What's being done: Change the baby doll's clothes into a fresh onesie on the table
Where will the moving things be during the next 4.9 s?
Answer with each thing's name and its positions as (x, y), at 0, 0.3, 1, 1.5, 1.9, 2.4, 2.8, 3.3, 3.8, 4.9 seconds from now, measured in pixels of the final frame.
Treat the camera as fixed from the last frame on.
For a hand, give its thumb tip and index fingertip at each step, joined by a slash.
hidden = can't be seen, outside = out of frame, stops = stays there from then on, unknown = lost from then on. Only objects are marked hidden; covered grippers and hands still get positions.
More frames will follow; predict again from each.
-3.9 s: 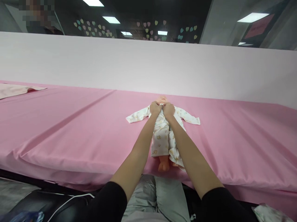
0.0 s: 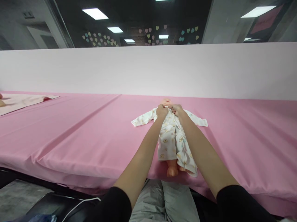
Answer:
left hand: (166, 109)/(166, 109) (166, 109)/(167, 108) (168, 112)/(169, 112) (169, 112)/(170, 111) (169, 111)/(169, 111) (168, 112)/(168, 111) (168, 115)/(171, 116) (170, 118)/(171, 118) (171, 117)/(172, 117) (169, 117)/(169, 113)

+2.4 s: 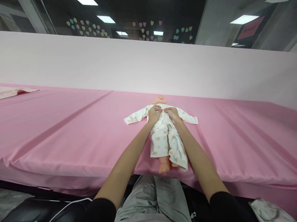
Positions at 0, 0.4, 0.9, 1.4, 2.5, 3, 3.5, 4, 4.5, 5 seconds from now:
left hand: (161, 109)/(161, 108) (162, 113)/(164, 113) (163, 115)/(164, 116) (164, 115)/(165, 115) (163, 115)/(163, 111) (163, 122)/(165, 114) (157, 118)/(157, 120) (163, 119)/(163, 121) (162, 123)/(163, 124) (160, 103)/(161, 104)
right hand: (164, 110)/(163, 111) (164, 114)/(165, 114) (168, 115)/(167, 117) (166, 114)/(165, 114) (164, 117)/(165, 113) (165, 116)/(163, 117) (172, 126)/(171, 128) (172, 122)/(172, 124) (162, 101)/(161, 102) (163, 104)/(161, 103)

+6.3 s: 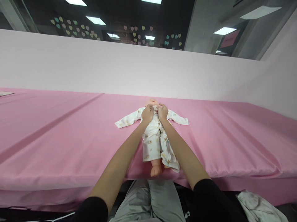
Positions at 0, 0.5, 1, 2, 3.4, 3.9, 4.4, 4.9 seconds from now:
left hand: (152, 108)/(153, 106) (154, 112)/(155, 112) (154, 112)/(154, 112) (156, 119)/(156, 121) (156, 118)/(161, 116) (157, 119)/(159, 116) (124, 110)/(122, 107) (150, 117)/(146, 108)
right hand: (159, 108)/(159, 103) (157, 113)/(155, 112) (158, 113)/(156, 112) (160, 120)/(158, 121) (161, 117)/(159, 116) (162, 118)/(158, 119) (188, 118)/(188, 113) (159, 116)/(158, 109)

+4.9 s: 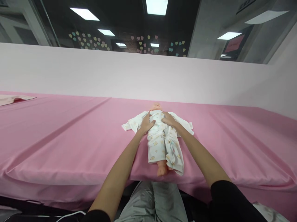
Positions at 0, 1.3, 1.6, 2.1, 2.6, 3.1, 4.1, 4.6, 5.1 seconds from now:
white patterned baby pants: (162, 141) (164, 148) (164, 150) (164, 151) (164, 151) (164, 157) (168, 207) (173, 212) (181, 219)
left hand: (154, 120)/(151, 112) (160, 142)/(155, 140) (161, 151)/(155, 144) (163, 172)/(159, 150) (162, 174)/(163, 154) (157, 161)/(159, 148) outside unknown
right hand: (164, 119)/(162, 112) (171, 138)/(170, 136) (172, 143)/(172, 139) (169, 169)/(172, 144) (170, 166)/(171, 143) (176, 161)/(168, 148) outside/(177, 219) unknown

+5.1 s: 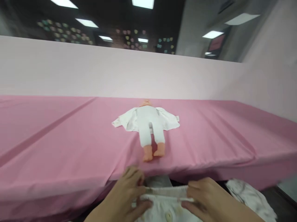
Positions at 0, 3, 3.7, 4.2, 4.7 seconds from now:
white patterned baby pants: (165, 205) (236, 210) outside hidden hidden
left hand: (152, 203)/(143, 204) outside outside (127, 109)/(118, 111) (131, 113)/(127, 113)
right hand: (185, 201)/(191, 205) (249, 209)/(241, 207) unknown

